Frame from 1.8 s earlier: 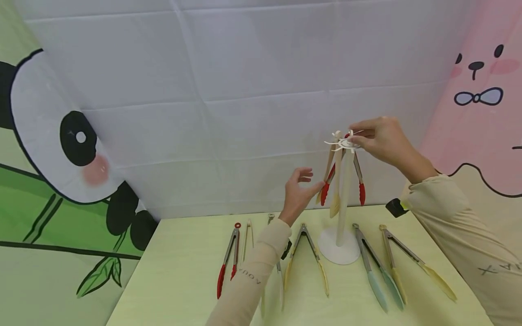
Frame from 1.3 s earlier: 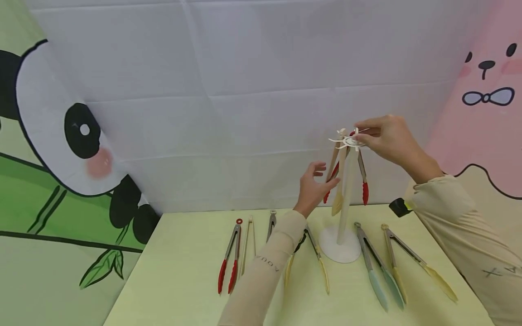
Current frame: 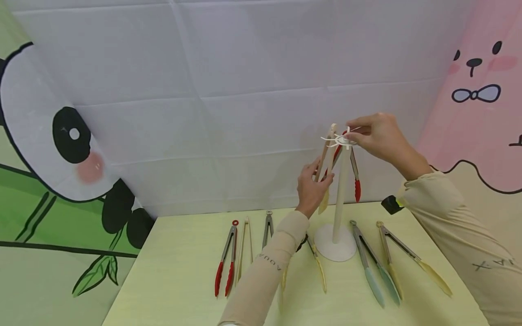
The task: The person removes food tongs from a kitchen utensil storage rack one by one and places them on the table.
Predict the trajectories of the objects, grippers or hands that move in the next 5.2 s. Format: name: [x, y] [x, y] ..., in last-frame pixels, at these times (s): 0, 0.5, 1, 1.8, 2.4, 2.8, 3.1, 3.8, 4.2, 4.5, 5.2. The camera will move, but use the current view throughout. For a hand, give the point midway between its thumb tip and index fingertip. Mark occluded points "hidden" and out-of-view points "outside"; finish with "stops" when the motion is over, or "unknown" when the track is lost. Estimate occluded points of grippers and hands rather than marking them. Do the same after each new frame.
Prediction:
light wooden tongs: [327, 168] [324, 167] [319, 169] [305, 172] [293, 176] [286, 178] [282, 180] [273, 180] [269, 184] [267, 188] [262, 193]
left hand: [320, 164] [316, 164] [313, 165] [298, 169] [287, 172] [279, 174] [276, 175] [267, 177] [263, 180] [262, 183] [255, 190]

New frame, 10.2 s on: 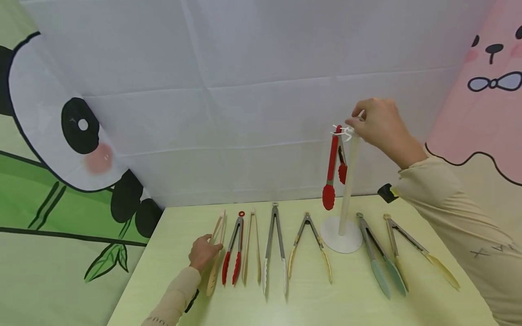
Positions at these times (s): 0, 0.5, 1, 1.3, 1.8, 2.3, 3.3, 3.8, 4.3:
light wooden tongs: [217, 252] [216, 253] [216, 255] [215, 257] [221, 284] stops
white utensil rack with rotating hooks: [347, 187] [348, 187] [349, 188] [350, 188] [349, 189] [350, 189] [359, 195] stops
left hand: [209, 240] [207, 241] [208, 242] [212, 231] [232, 210] [244, 199] [283, 182] [296, 178] [309, 172]
right hand: [341, 122] [346, 122] [346, 125] [341, 125] [340, 125] [340, 126] [347, 131] stops

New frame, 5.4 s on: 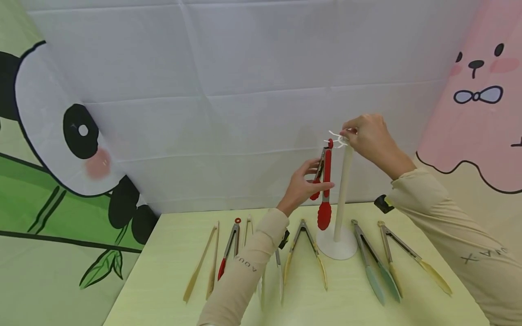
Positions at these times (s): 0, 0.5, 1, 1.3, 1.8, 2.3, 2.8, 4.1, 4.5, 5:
red-handled tongs with red tips: [324, 180] [316, 181] [303, 184] [294, 186] [279, 194] [260, 199] [240, 207] [210, 222] [198, 228] [182, 238]
left hand: [320, 171] [313, 170] [301, 171] [292, 174] [276, 180] [259, 184] [239, 190] [207, 203] [195, 210] [178, 218]

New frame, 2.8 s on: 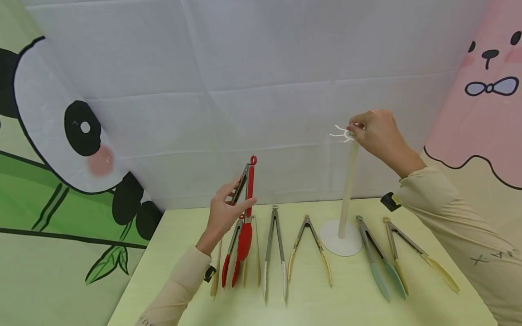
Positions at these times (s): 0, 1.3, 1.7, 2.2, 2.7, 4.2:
red-handled tongs with red tips: [243, 204] [213, 219] [201, 225] [185, 234] [178, 242] [180, 257]
left hand: [241, 187] [210, 200] [198, 207] [182, 214] [175, 224] [178, 243]

